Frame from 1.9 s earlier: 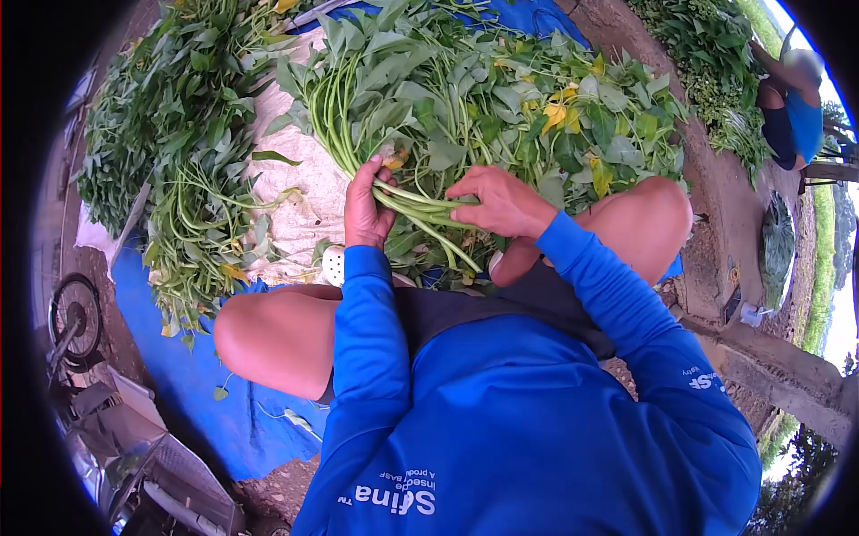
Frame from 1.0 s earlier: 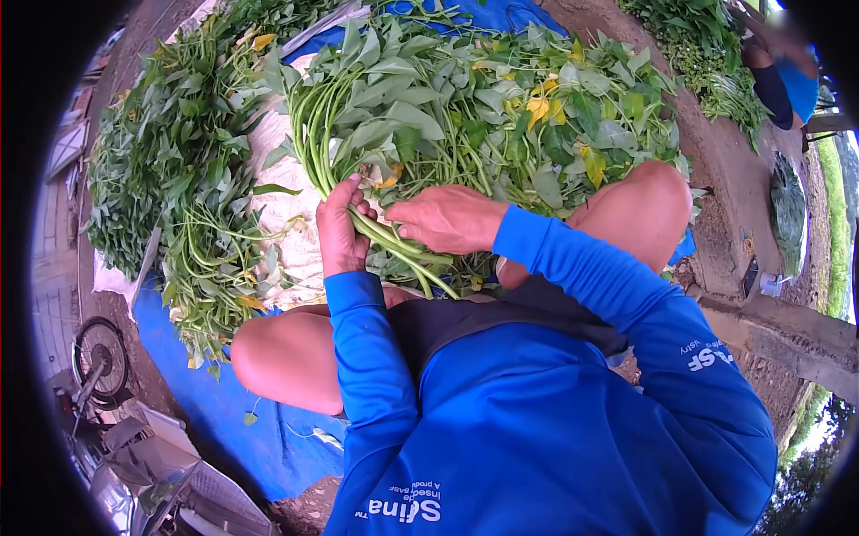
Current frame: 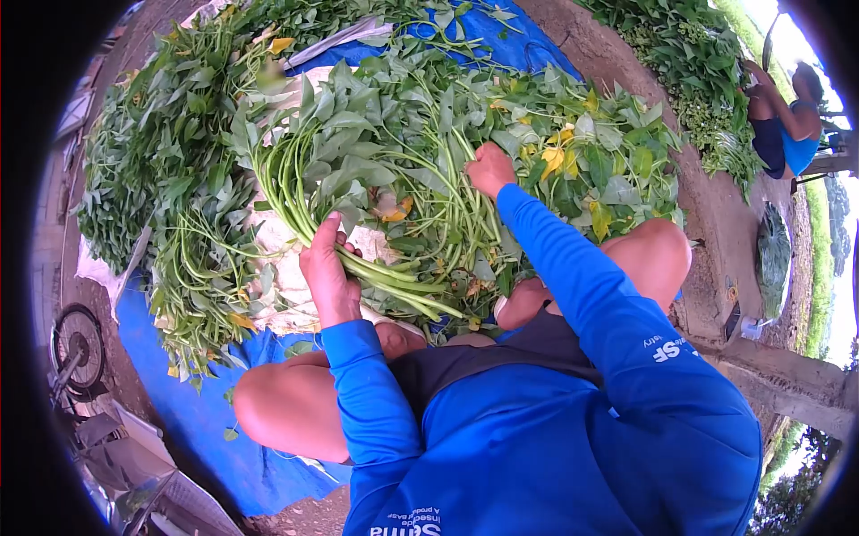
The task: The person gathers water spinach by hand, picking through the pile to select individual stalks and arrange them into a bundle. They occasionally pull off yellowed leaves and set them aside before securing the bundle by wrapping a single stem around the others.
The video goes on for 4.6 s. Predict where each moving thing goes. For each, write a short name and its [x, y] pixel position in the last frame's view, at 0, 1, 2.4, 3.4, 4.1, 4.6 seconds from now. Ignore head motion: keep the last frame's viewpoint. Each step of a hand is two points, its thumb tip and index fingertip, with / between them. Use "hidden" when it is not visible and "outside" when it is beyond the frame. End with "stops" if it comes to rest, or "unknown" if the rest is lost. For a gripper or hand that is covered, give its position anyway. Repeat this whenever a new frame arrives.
bundle of water spinach: [293, 181] [355, 177] [282, 229] [329, 184] [338, 212] [297, 208]
water spinach stalk: [464, 145] [442, 82] hidden hidden hidden hidden
water spinach stalk: hidden hidden [424, 181] [490, 118] hidden hidden
left hand: [334, 215]/[334, 223] [399, 211]/[399, 218] [316, 249]/[322, 261] [374, 210]/[367, 215] [369, 245]/[371, 248] [336, 237]/[333, 246]
right hand: [471, 161]/[478, 156] [481, 170]/[482, 153] [430, 194]/[427, 190] [517, 135]/[513, 127] [447, 219]/[445, 215] [443, 218]/[451, 216]

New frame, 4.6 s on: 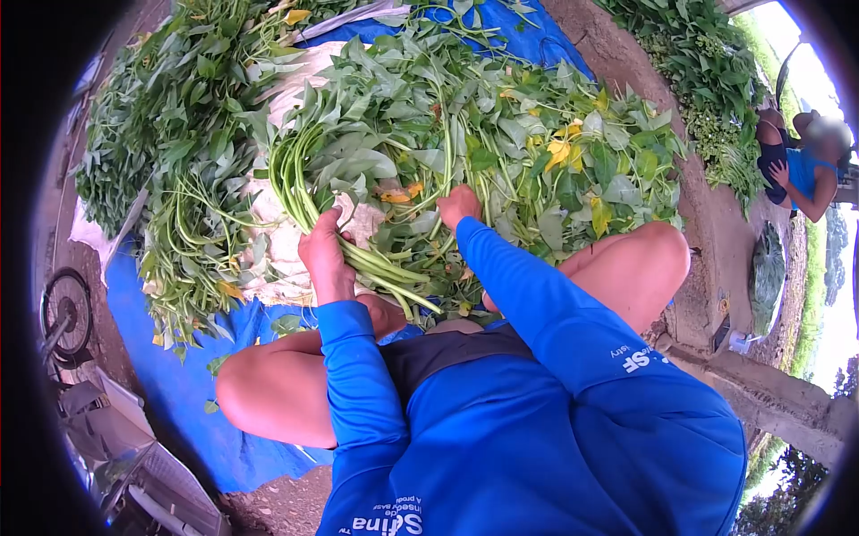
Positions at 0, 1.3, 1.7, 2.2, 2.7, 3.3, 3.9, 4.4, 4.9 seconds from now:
bundle of water spinach: [298, 174] [369, 142] [393, 162] [388, 163] [385, 164] [386, 185] [276, 186] [188, 206] [183, 186]
water spinach stalk: [447, 161] [457, 113] [419, 178] [451, 157] [484, 94] [399, 213] hidden hidden hidden
water spinach stalk: hidden [322, 181] [322, 181] [322, 181] [322, 181] [322, 181] [329, 174] [333, 171] [360, 107]
left hand: [336, 207]/[331, 216] [415, 188]/[406, 190] [429, 201]/[430, 199] [429, 200]/[422, 201] [427, 201]/[424, 204] [421, 222]/[427, 228] [313, 226]/[314, 238] [233, 228]/[242, 243] [232, 213]/[237, 230]
right hand: [443, 200]/[452, 198] [496, 206]/[489, 182] [441, 213]/[447, 203] [472, 193]/[469, 167] [507, 144]/[508, 126] [419, 249]/[420, 250] [364, 82]/[363, 89] [336, 188]/[341, 180] [358, 98]/[351, 97]

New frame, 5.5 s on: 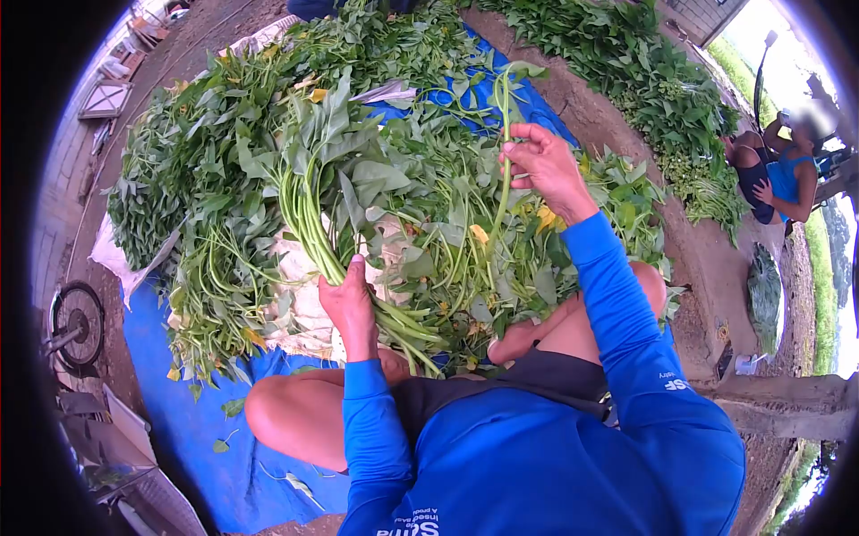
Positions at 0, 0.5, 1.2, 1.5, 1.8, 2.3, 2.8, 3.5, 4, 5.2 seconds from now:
bundle of water spinach: [311, 208] [400, 196] [374, 215] [375, 213] [351, 206] [367, 202] [330, 218] [341, 218] [386, 218] [407, 227]
water spinach stalk: [506, 167] [417, 236] hidden hidden hidden hidden hidden hidden hidden hidden
yellowed leaf: [479, 236] [437, 324] [442, 327] [463, 352] [520, 353] [538, 288] [551, 224] stops
water spinach stalk: hidden hidden hidden hidden hidden hidden hidden [475, 205] [485, 147] hidden
left hand: [357, 258]/[350, 260] [428, 241]/[427, 241] [405, 253]/[406, 259] [414, 264]/[409, 262] [384, 243]/[383, 250] [386, 248]/[383, 258] [354, 246]/[353, 255] [376, 252]/[376, 256] [422, 257]/[413, 253] [435, 283]/[428, 283]
right hand: [502, 148]/[502, 139] [412, 221]/[413, 205] [473, 306]/[473, 304] [465, 327]/[478, 327] [516, 328]/[521, 325] [470, 326]/[458, 319] [506, 248]/[506, 247] [473, 214]/[476, 211] [504, 186]/[507, 176] [392, 173]/[390, 176]

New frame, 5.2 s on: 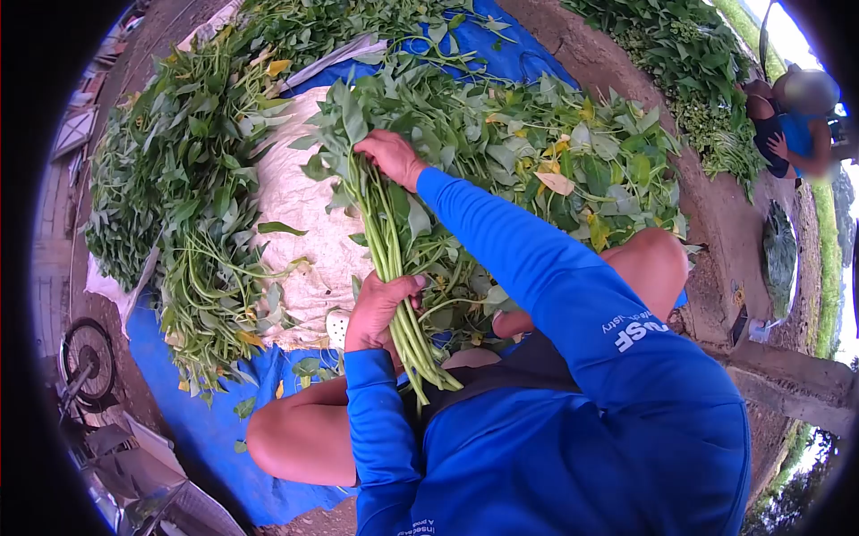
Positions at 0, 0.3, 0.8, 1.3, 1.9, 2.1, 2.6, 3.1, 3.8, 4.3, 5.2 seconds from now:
bundle of water spinach: [378, 214] [307, 228] [328, 219] [339, 208] [330, 213] [346, 202] [321, 222] [315, 222] [343, 208] [352, 199] [305, 220]
water spinach stalk: hidden hidden [500, 139] [503, 129] [425, 148] [383, 239] hidden hidden hidden hidden hidden
left hand: [420, 279]/[413, 278] [352, 265]/[352, 272] [370, 255]/[368, 260] [382, 251]/[382, 255] [381, 244]/[382, 251] [381, 243]/[388, 246] [365, 252]/[364, 252] [361, 248]/[363, 252] [392, 260]/[379, 244] [400, 260]/[387, 243] [348, 255]/[347, 255]
right hand: [358, 147]/[358, 149] [476, 137]/[476, 143] [508, 155]/[512, 153] [524, 152]/[519, 152] [462, 212]/[470, 190] [421, 280]/[419, 266] [468, 305]/[437, 292] [464, 338]/[460, 331] [403, 238]/[409, 233] [364, 163]/[368, 149] [474, 211]/[480, 206]

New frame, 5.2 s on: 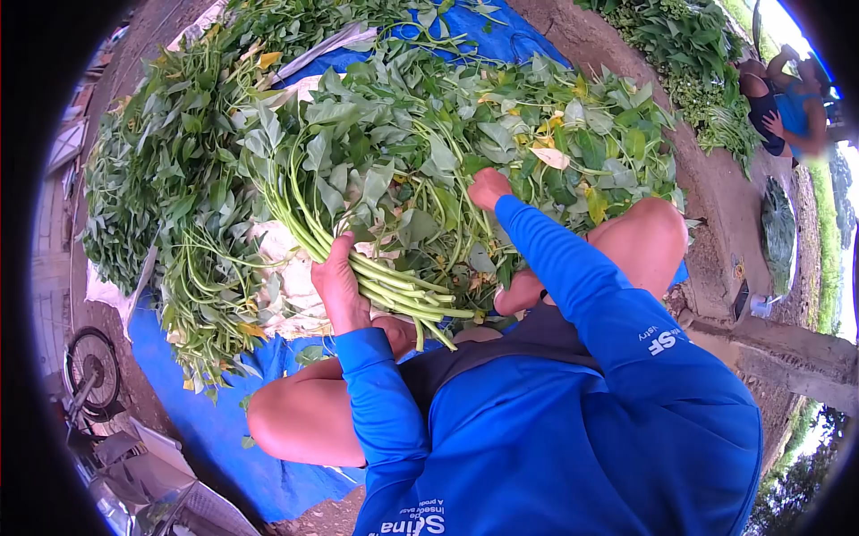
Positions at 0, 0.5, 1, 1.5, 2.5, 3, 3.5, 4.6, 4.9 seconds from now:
bundle of water spinach: [302, 201] [303, 203] [334, 198] [372, 214] [326, 203] [320, 213] [333, 209] [355, 206] [347, 191]
water spinach stalk: [460, 172] [471, 94] [394, 134] [394, 245] hidden hidden hidden hidden hidden
water spinach stalk: hidden hidden hidden hidden [471, 122] [453, 102] [441, 94] hidden hidden
left hand: [347, 234]/[346, 234] [353, 232]/[351, 228] [385, 219]/[380, 217] [418, 242]/[419, 245] [370, 232]/[366, 234] [364, 237]/[364, 240] [375, 224]/[380, 235] [393, 229]/[392, 226] [390, 226]/[381, 218]
right hand: [471, 189]/[477, 184] [507, 128]/[502, 123] [435, 193]/[436, 180] [422, 271]/[422, 268] [491, 155]/[489, 135] [499, 133]/[488, 121] [491, 150]/[485, 130] [449, 267]/[453, 273] [468, 281]/[477, 273]

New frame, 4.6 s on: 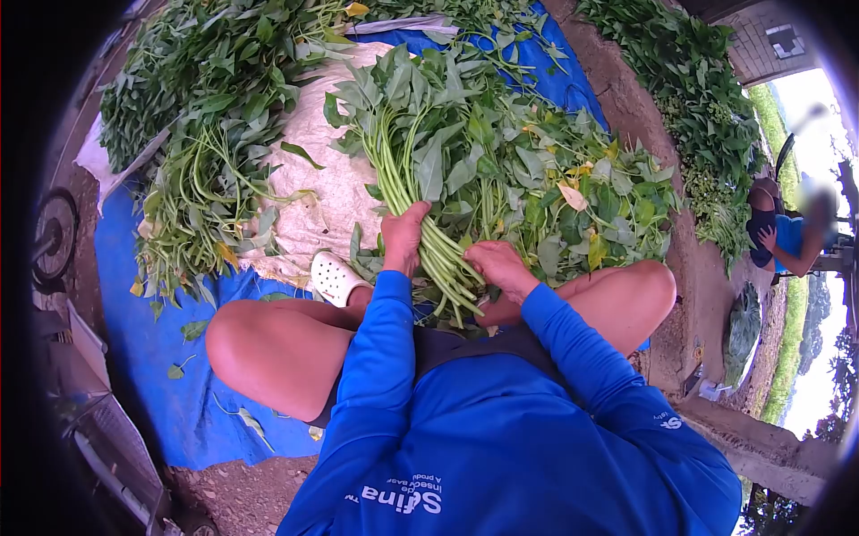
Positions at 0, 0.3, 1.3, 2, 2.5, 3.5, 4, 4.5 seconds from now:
bundle of water spinach: [396, 167] [403, 149] [359, 127] [302, 147] [318, 137] [391, 163] [403, 181] [411, 156]
water spinach stalk: hidden hidden hidden [471, 154] [494, 125] [432, 177] hidden hidden
left hand: [424, 202]/[421, 200] [429, 196]/[420, 187] [388, 177]/[383, 176] [341, 180]/[341, 184] [356, 176]/[353, 179] [426, 201]/[424, 197] [435, 220]/[432, 224] [431, 199]/[430, 191]
right hand: [463, 254]/[462, 263] [479, 272]/[486, 269] [468, 186]/[482, 170] [483, 189]/[480, 184] [509, 151]/[509, 150] [455, 214]/[454, 204] [437, 252]/[436, 243] [475, 96]/[475, 98]

